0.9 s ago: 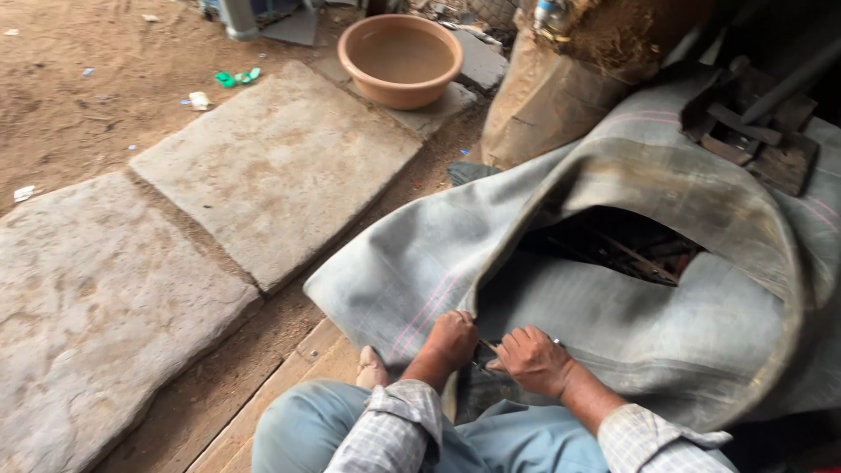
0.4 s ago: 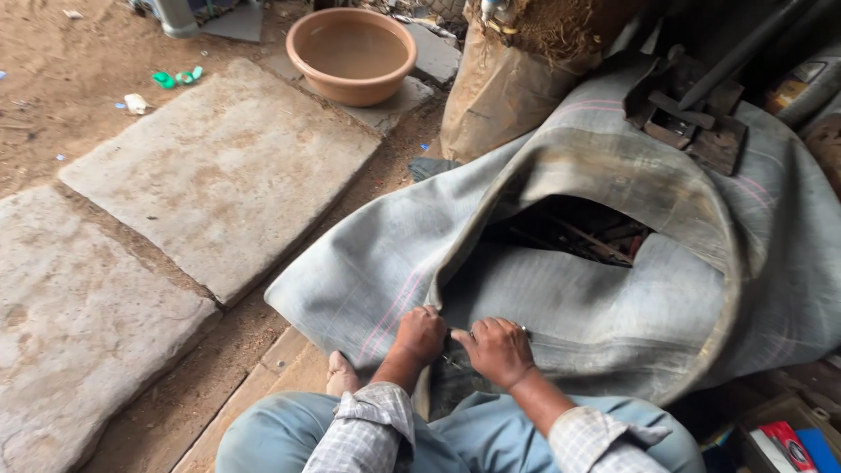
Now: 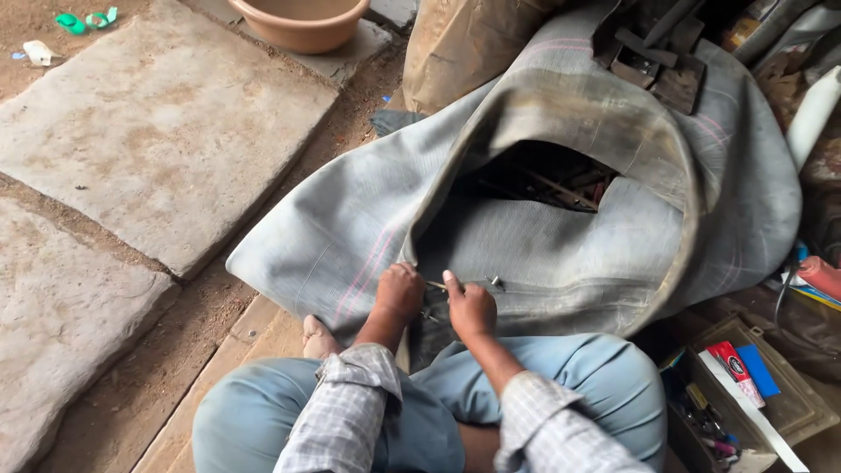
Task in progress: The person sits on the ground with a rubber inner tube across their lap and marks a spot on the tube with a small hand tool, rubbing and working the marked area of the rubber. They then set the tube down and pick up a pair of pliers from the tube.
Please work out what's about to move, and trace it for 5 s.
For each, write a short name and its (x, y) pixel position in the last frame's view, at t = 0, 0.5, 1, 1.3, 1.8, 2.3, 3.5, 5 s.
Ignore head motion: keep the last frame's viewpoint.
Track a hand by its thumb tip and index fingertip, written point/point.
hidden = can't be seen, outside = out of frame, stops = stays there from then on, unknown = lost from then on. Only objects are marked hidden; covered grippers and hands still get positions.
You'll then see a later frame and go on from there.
large grey rubber inner tube: (532, 239) (533, 222) (536, 225) (536, 226) (537, 223) (551, 226) (528, 249) (537, 227)
left hand: (412, 282)/(405, 276) (410, 273)/(408, 271) (417, 279)/(412, 279) (415, 282)/(412, 282) (416, 286)/(412, 284) (416, 275)/(415, 261) (383, 282)/(365, 268) (373, 280)/(354, 272)
right hand: (449, 273)/(458, 301) (453, 287)/(444, 264) (452, 285)/(467, 284) (446, 296)/(463, 287) (437, 299)/(461, 289) (468, 283)/(478, 268) (519, 284)/(544, 282) (568, 198)/(568, 196)

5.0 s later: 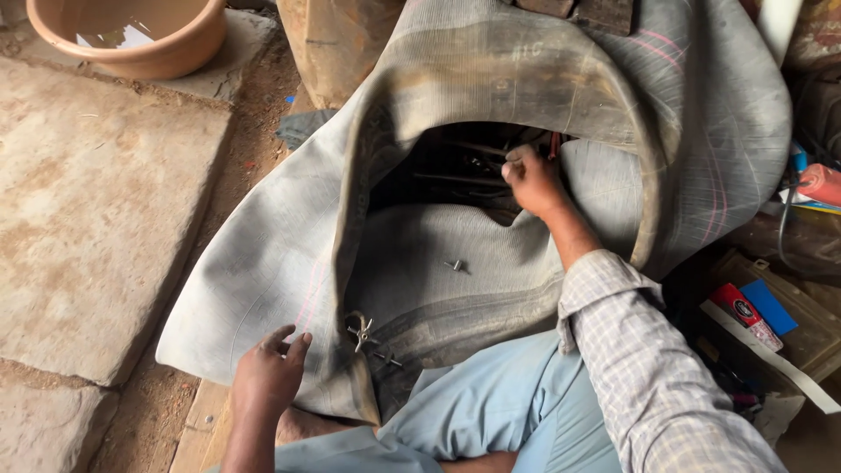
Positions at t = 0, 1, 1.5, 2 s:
large grey rubber inner tube: (467, 236) (467, 236) (431, 235) (449, 227)
metal pliers: hidden (467, 163) (465, 234) (454, 243)
left hand: (306, 339)/(289, 331) (299, 327)/(293, 323) stops
right hand: (507, 166)/(508, 162) (485, 155)/(481, 148) (453, 259)/(448, 257) (461, 264)/(470, 252)

